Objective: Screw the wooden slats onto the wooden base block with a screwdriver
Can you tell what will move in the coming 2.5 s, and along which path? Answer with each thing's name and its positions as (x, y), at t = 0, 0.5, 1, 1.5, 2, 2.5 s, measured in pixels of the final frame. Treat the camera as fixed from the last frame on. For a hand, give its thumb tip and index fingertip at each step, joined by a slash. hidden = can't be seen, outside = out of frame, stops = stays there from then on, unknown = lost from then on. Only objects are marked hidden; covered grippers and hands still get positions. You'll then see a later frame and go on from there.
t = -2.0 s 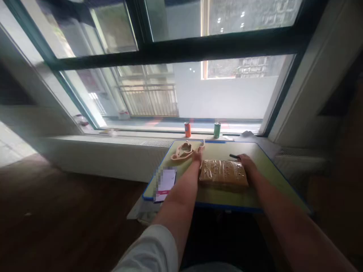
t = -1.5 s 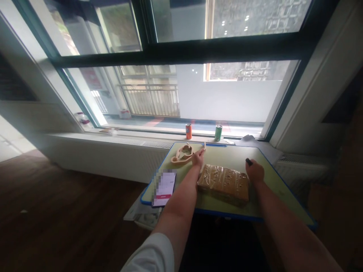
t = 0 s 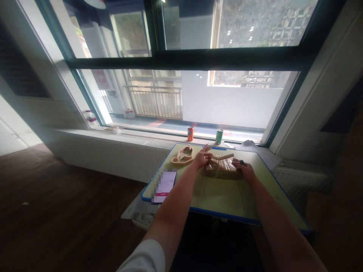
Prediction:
bent wooden slat with holes: (220, 157) (212, 155) stops
black-handled screwdriver: (242, 162) (248, 162) (255, 162) (257, 166) (248, 162) (247, 162)
left hand: (211, 158)/(215, 157) (211, 155)/(214, 152) (211, 156)/(212, 154) (210, 154)/(212, 153) (207, 155)/(208, 151) (205, 151)/(206, 151)

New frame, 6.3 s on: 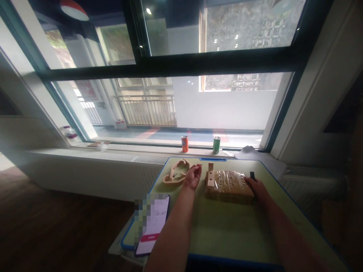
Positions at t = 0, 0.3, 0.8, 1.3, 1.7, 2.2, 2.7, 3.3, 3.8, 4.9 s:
tape-wrapped wooden base block: (230, 185) (230, 186) (229, 187) (223, 192) stops
bent wooden slat with holes: (210, 177) (211, 176) (210, 177) (200, 177) (205, 189) (213, 184) stops
black-handled screwdriver: (252, 175) (253, 175) (252, 175) (240, 170) (207, 172) (214, 173) (215, 166) (219, 165) (218, 170) (217, 178)
left hand: (198, 169)/(194, 167) (208, 170)/(204, 169) (206, 166)/(204, 164) (201, 170)/(201, 170) (206, 172)/(208, 170) (207, 168)/(206, 165) (208, 165)/(200, 156) (210, 169)/(210, 164) (210, 170)/(210, 168) (211, 172)/(213, 175)
right hand: (246, 178)/(244, 182) (247, 178)/(245, 182) (246, 177)/(245, 182) (237, 173)/(240, 175) (204, 176)/(209, 174) (212, 176)/(216, 179) (211, 168)/(211, 169) (215, 167)/(216, 168) (213, 170)/(211, 166) (216, 179)/(211, 175)

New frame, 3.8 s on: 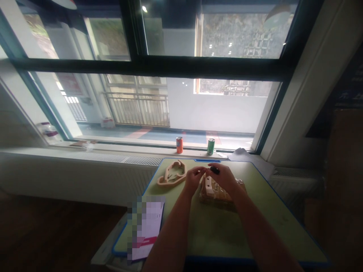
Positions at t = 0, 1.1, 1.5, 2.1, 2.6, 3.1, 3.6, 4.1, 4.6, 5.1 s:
black-handled screwdriver: (214, 170) (213, 178) (213, 181) (212, 179) (213, 181) (217, 159) (219, 162) stops
left hand: (206, 170)/(207, 169) (208, 173)/(209, 176) (208, 175)/(207, 176) (206, 176)/(208, 175) (207, 176)/(209, 177) stops
right hand: (210, 171)/(208, 167) (212, 180)/(208, 176) (211, 181)/(207, 179) (211, 182)/(207, 180) (212, 182)/(208, 180) (216, 164)/(213, 161) (219, 164)/(219, 160) (217, 166)/(218, 161) (215, 167)/(216, 163) (218, 165)/(218, 161)

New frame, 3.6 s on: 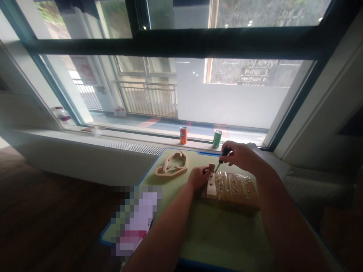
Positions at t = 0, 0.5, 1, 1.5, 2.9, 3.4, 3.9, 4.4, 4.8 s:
black-handled screwdriver: (223, 156) (223, 157) (220, 159) (222, 158) (221, 160) (224, 162) (224, 165) (224, 167) (223, 161)
right hand: (222, 159)/(223, 154) (221, 161)/(221, 156) (218, 163)/(219, 157) (221, 160)/(222, 155) (219, 161)/(220, 156) (225, 159)/(223, 154) (228, 158)/(227, 161) (226, 158)/(224, 161) (229, 159)/(223, 157)

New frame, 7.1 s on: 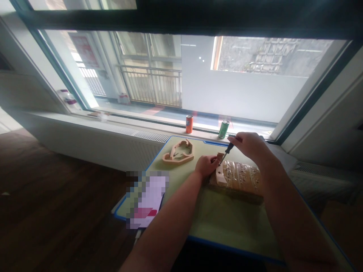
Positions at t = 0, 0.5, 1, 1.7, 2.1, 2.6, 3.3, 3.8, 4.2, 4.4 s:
right hand: (231, 138)/(234, 144) (234, 138)/(236, 144) (234, 137)/(231, 141) (234, 140)/(236, 145) (237, 139)/(232, 140) (238, 140)/(232, 140) (233, 143)/(229, 139) (228, 143)/(225, 139) (232, 142)/(229, 137) (231, 142)/(229, 141)

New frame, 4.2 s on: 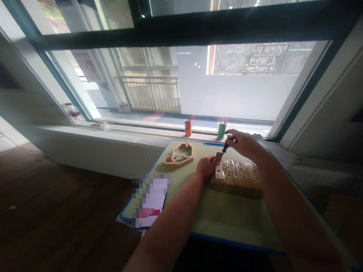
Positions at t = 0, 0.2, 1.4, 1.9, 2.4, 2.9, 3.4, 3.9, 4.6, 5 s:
left hand: (217, 158)/(218, 163) (217, 158)/(218, 162) (221, 154)/(217, 151) (222, 153)/(221, 151) (223, 153)/(222, 150) (224, 154)/(221, 150) (224, 155)/(220, 149) (224, 154)/(222, 151) (222, 154)/(223, 151) (223, 154)/(223, 155)
right hand: (227, 140)/(224, 136) (226, 140)/(224, 139) (224, 139)/(222, 138) (221, 142)/(217, 137) (221, 141)/(217, 138) (222, 139)/(218, 137) (220, 142)/(219, 141) (219, 142)/(220, 142) (221, 141)/(218, 139) (219, 143)/(217, 140)

